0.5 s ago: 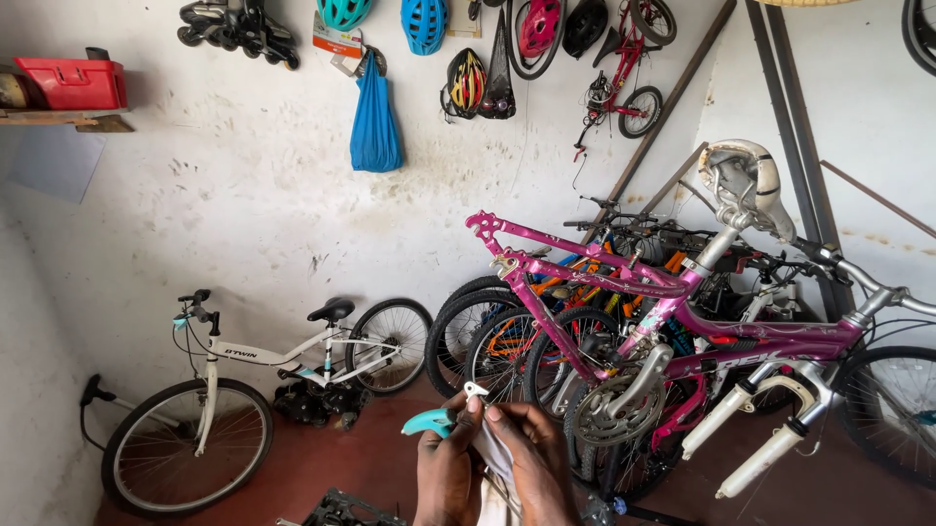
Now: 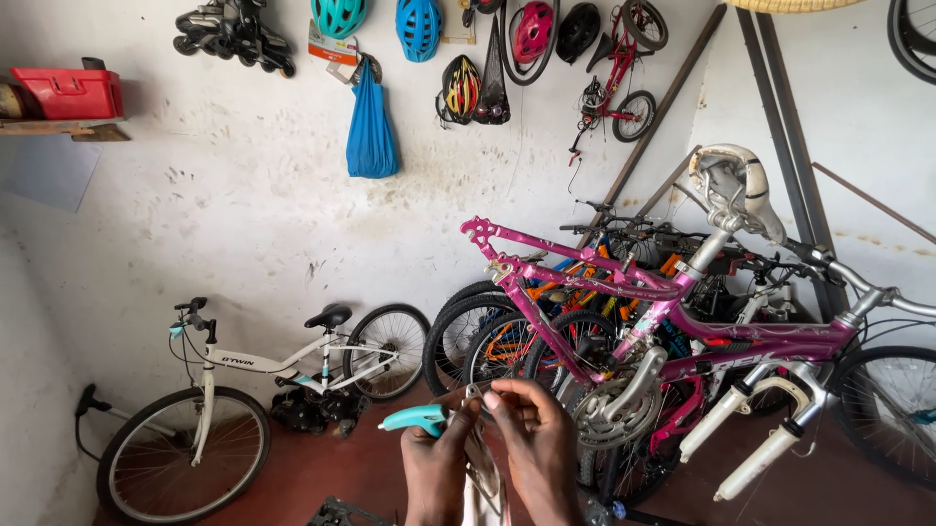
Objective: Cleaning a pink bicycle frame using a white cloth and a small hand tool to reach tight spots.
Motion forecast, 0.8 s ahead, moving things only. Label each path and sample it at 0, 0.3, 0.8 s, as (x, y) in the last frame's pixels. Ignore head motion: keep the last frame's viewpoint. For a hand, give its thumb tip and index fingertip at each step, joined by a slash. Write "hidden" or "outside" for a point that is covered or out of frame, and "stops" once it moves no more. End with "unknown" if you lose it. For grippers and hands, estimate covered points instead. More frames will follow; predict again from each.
teal-handled hex tool: (414, 419) (433, 412) (447, 408)
left hand: (476, 402)/(478, 410) (491, 413)/(493, 409) (494, 402)/(497, 403)

